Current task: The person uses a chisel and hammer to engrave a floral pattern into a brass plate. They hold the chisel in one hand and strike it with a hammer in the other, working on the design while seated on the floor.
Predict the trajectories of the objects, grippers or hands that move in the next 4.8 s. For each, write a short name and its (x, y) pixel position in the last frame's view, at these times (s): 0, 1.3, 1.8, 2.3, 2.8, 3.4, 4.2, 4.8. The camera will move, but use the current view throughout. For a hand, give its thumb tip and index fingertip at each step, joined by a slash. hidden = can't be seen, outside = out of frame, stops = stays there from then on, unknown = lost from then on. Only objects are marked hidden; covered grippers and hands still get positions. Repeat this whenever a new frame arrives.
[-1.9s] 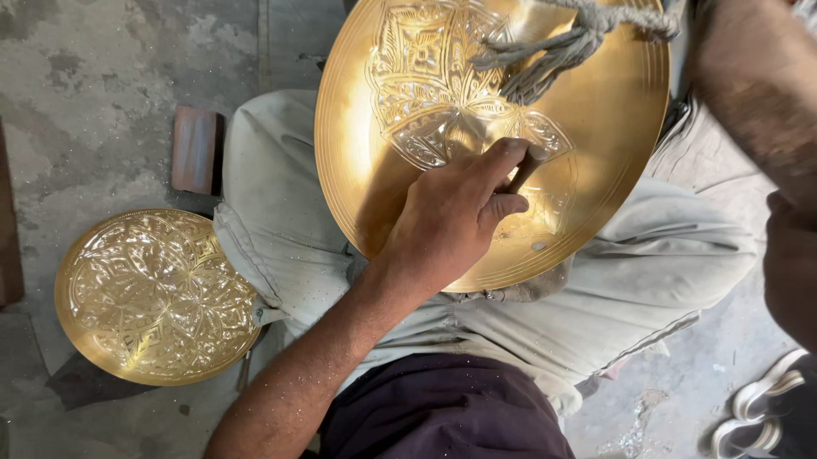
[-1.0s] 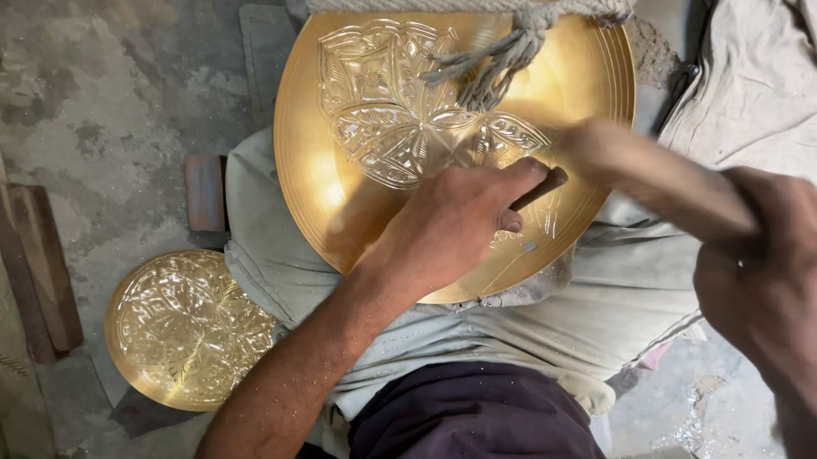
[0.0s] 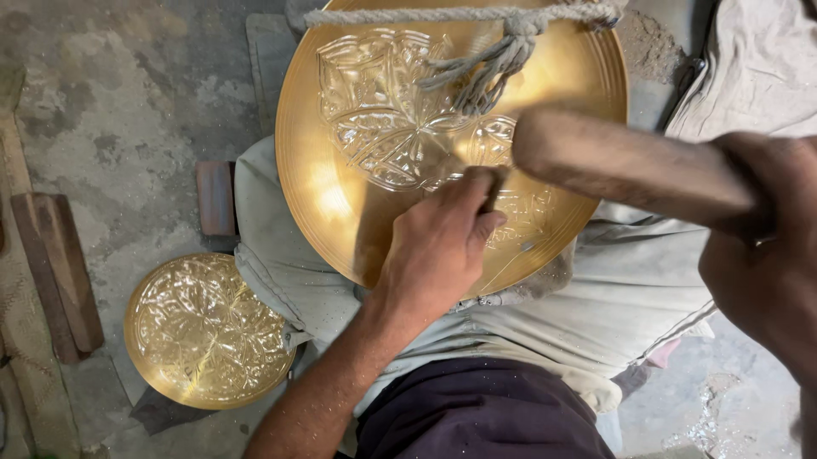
small metal chisel: (492, 191) (427, 165) (472, 132) (477, 143) (479, 145) (479, 136) (376, 193) (436, 160)
wooden stick mallet: (657, 175) (785, 173) outside (662, 93) (648, 87) (590, 2) (702, 173) (687, 214)
left hand: (505, 214)/(494, 186) (464, 184)/(440, 156) (498, 155)/(477, 132) (506, 158)/(480, 152) (500, 157)/(481, 148) (499, 156)/(477, 149) (420, 206)/(400, 193) (467, 180)/(446, 160)
right hand: (727, 211)/(731, 149) (690, 243)/(715, 230) (729, 194)/(774, 171) (676, 113)/(675, 35) (664, 107)/(674, 31) (665, 122)/(683, 26) (652, 242)/(682, 224) (649, 230)/(655, 239)

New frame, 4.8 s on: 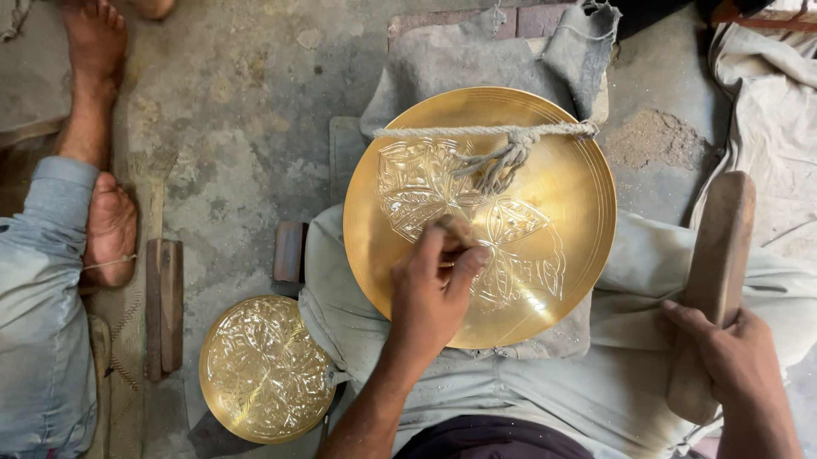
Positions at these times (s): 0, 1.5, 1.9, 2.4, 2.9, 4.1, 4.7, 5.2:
small metal chisel: (460, 235) (499, 229) (500, 228) (503, 230) (498, 227) (497, 230) stops
wooden stick mallet: (712, 296) (702, 127) (630, 181) (641, 178) (705, 114) (719, 138) (637, 200) (638, 194)
left hand: (483, 251)/(467, 235) (515, 245)/(502, 230) (518, 244)/(500, 227) (521, 247)/(502, 236) (515, 241)/(499, 230) (514, 245)/(499, 230) stops
right hand: (674, 309)/(684, 319) (694, 207)/(722, 136) (712, 192)/(684, 130) (722, 202)/(692, 146) (708, 202)/(743, 125) (712, 214)/(693, 151) (747, 224)/(704, 152) (732, 250)/(708, 182)

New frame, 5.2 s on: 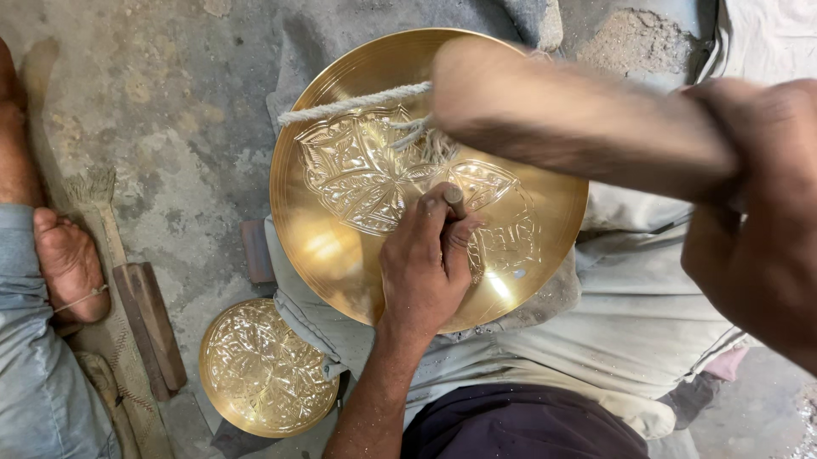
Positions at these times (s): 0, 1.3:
small metal chisel: (454, 204) (422, 221)
wooden stick mallet: (606, 130) (651, 173)
left hand: (474, 218)/(456, 198) (452, 229)/(436, 215)
right hand: (725, 180)/(689, 102) (735, 201)/(718, 149)

